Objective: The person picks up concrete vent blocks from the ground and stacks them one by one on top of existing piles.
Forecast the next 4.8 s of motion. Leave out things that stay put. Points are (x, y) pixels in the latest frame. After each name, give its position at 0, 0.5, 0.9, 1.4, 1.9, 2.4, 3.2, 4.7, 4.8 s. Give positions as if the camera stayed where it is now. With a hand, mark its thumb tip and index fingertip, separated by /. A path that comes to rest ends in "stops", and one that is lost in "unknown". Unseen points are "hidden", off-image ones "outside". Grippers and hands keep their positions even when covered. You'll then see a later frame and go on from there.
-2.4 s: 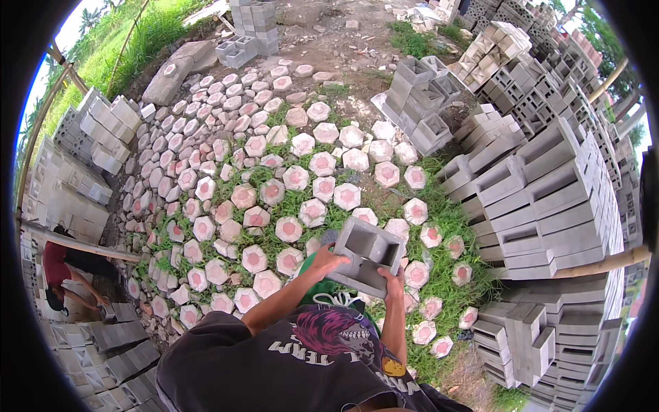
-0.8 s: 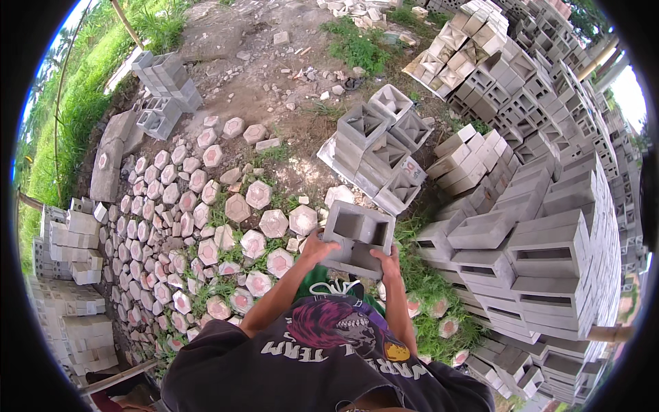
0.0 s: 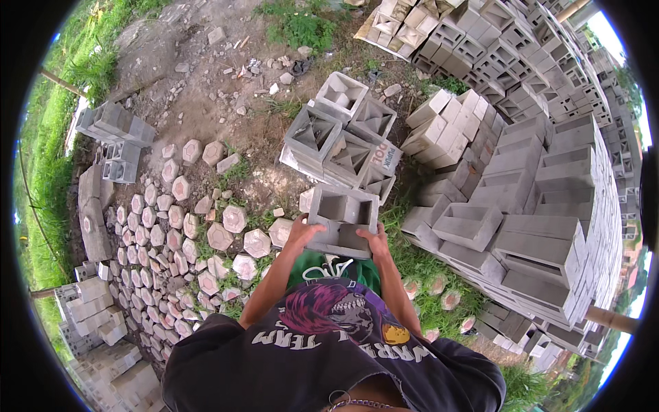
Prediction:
gray square-patterned concrete vent block: (342, 220) (361, 197) (363, 165) (360, 150) (362, 159) (358, 155) (351, 149) stops
left hand: (324, 229)/(310, 216) (345, 206)/(332, 198) (354, 175)/(345, 167) (354, 157)/(342, 153) (350, 170)/(331, 169) (353, 173)/(349, 171) (339, 165)/(337, 167) (328, 159)/(328, 165) (331, 172)/(335, 178)
right hand: (358, 232)/(371, 220) (373, 217)/(381, 212) (376, 188)/(385, 186) (376, 168)/(385, 164) (381, 166)/(380, 170) (383, 160)/(376, 169) (372, 157)/(371, 163) (366, 167)/(373, 172) (363, 176)/(371, 179)

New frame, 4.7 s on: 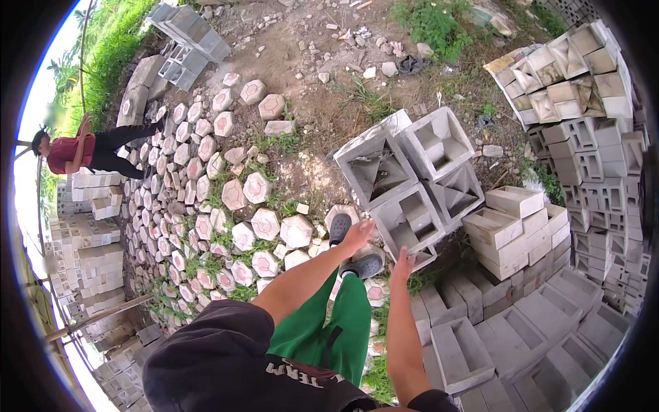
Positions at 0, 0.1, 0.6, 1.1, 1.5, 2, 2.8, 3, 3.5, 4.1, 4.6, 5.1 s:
left hand: (377, 206)/(374, 208) (371, 225)/(372, 231) (349, 277)/(342, 299) (342, 249)/(333, 261) (316, 234)/(319, 228) (320, 246)/(309, 234) (349, 160)/(351, 158) (362, 149)/(364, 146) (353, 135)/(357, 134) (362, 139)/(369, 137) (382, 160)/(380, 159) (397, 146)/(393, 146)
right hand: (414, 237)/(419, 241) (405, 247)/(411, 249) (404, 281)/(395, 292) (420, 314)/(418, 315) (398, 312)/(390, 316) (372, 321)/(363, 321) (379, 238)/(378, 237) (378, 216)/(377, 215) (352, 168)/(354, 170) (363, 187)/(374, 198) (370, 184)/(377, 187) (387, 184)/(389, 184)

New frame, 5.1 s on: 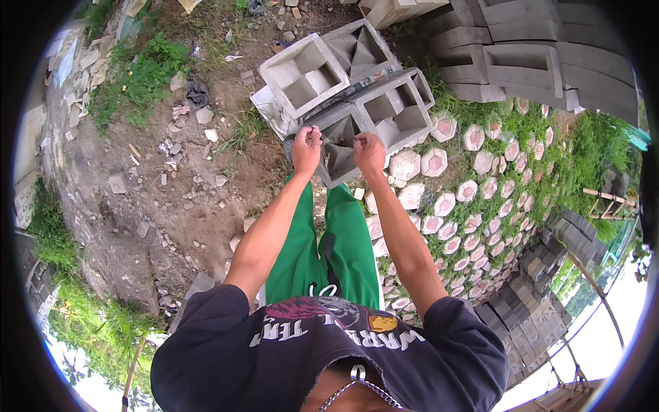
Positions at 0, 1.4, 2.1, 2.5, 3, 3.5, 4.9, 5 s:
dark triangle-patterned concrete vent block: (338, 145) (341, 146) (338, 147) (334, 158) (332, 161) (334, 190) (146, 299) (143, 296)
left hand: (318, 129)/(316, 131) (330, 130)/(319, 113) (329, 133)/(324, 110) (322, 150)/(310, 125) (324, 150)/(298, 130) (312, 185)/(308, 182) (157, 319)/(154, 305) (155, 312)/(153, 298)
right hand: (358, 140)/(358, 137) (359, 160)/(372, 166) (354, 160)/(359, 155) (351, 173)/(354, 163) (355, 170)/(354, 165) (359, 187)/(363, 175) (126, 286)/(130, 282) (125, 281)/(130, 277)

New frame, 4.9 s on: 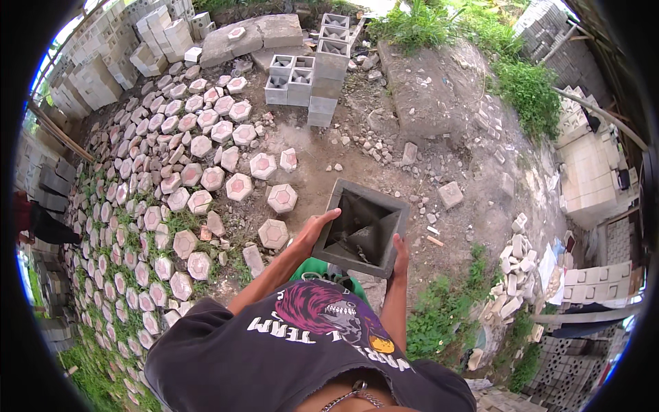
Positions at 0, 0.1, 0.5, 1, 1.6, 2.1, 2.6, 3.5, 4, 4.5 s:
dark triangle-patterned concrete vent block: (361, 228) (372, 220) (374, 165) (320, 86) (287, 42) (287, 20) (281, 16) (293, 28) (293, 49) (305, 53)
left hand: (339, 209)/(348, 218) (345, 212)/(352, 223) (350, 158)/(357, 170) (301, 92)/(308, 104) (271, 54)/(276, 64) (272, 33)/(276, 42) (271, 24)/(274, 31) (282, 39)/(282, 43) (287, 56)/(289, 59) (301, 59)/(305, 61)
right hand: (399, 232)/(396, 223) (401, 232)/(396, 224) (402, 175)/(397, 170) (345, 97)/(343, 98) (303, 54)/(302, 59) (298, 32)/(304, 39) (290, 36)/(299, 41) (294, 48)/(303, 54) (288, 71)/(292, 75) (300, 71)/(305, 76)

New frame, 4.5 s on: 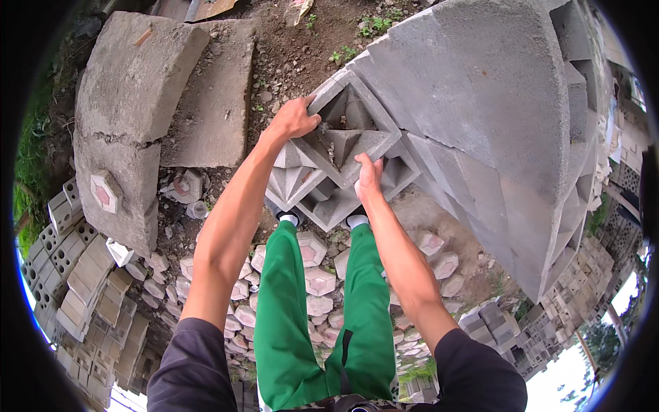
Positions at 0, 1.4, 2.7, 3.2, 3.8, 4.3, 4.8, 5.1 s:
dark triangle-patterned concrete vent block: (345, 128) (359, 137) hidden hidden hidden hidden hidden hidden
left hand: (313, 119)/(315, 98) (284, 281)/(273, 292) (523, 329)/(503, 332) (544, 309)/(537, 308) (544, 315)/(547, 309) (537, 332)/(539, 329) (527, 341)/(528, 338) (526, 342)/(525, 339)
right hand: (357, 157)/(366, 143) (381, 284)/(384, 265) (490, 342)/(488, 333) (520, 329)/(516, 322) (530, 327)/(526, 321) (525, 338)/(522, 337) (519, 342)/(515, 342) (516, 347)/(514, 344)

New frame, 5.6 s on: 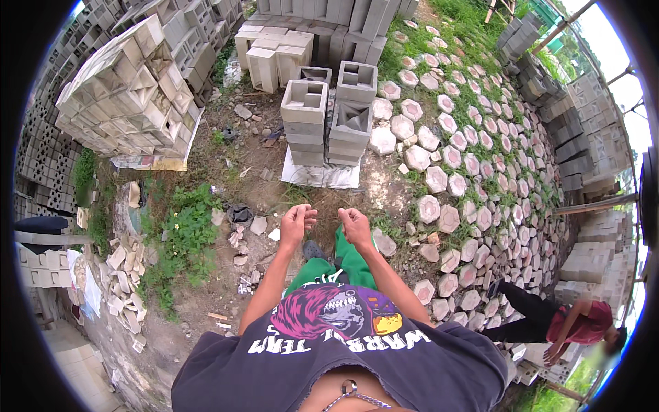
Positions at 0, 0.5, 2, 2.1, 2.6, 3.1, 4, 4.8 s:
pale square-patterned concrete vent block: (305, 99) (305, 99) (304, 102) (304, 107) (306, 110) (309, 122) (310, 121) (313, 95)
left hand: (303, 205)/(311, 207) (329, 157)/(333, 170) (293, 102)/(282, 95) (292, 104)/(282, 100) (294, 105)/(290, 109) (293, 126)/(288, 120) (295, 118)/(284, 127) (291, 104)/(294, 114)
right hand: (341, 208)/(341, 220) (353, 151)/(349, 159) (317, 102)/(333, 109) (314, 101)/(327, 107) (318, 103)/(326, 109) (322, 113)/(328, 119) (322, 113)/(327, 118) (330, 80)/(338, 84)

